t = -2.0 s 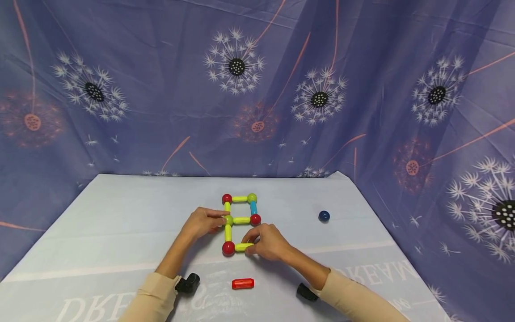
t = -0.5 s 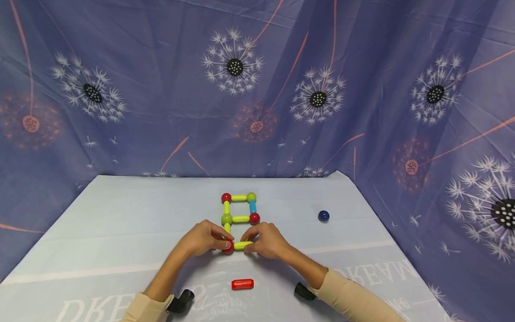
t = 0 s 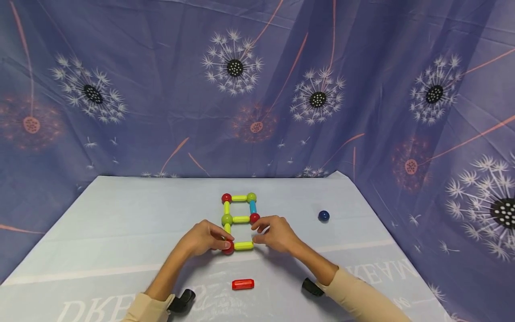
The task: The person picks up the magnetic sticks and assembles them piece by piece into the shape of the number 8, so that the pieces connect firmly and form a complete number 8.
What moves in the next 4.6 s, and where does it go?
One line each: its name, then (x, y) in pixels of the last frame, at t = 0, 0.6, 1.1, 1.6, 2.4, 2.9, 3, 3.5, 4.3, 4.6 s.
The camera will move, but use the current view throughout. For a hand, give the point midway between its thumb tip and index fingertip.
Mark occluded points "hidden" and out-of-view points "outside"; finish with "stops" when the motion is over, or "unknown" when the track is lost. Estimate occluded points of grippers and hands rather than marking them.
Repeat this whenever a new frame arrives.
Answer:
dark blue magnetic ball: (323, 216) (323, 216) (323, 216) (323, 217) (318, 217) (294, 222) (289, 224) (270, 236) (259, 244) (259, 243)
right hand: (253, 237) (305, 207) (324, 212) (323, 216) (318, 218) (293, 223) (288, 225) (268, 239) (256, 248) (255, 249)

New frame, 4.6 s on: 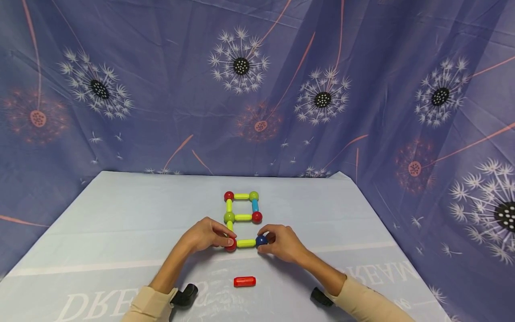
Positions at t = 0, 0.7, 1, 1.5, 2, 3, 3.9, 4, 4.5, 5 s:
red magnetic stick: (245, 282) (245, 282) (245, 282) (245, 282) (244, 282) (244, 257) (258, 224) stops
right hand: (258, 247) (252, 241) (243, 254) (234, 279) (237, 287) (240, 261) (256, 223) stops

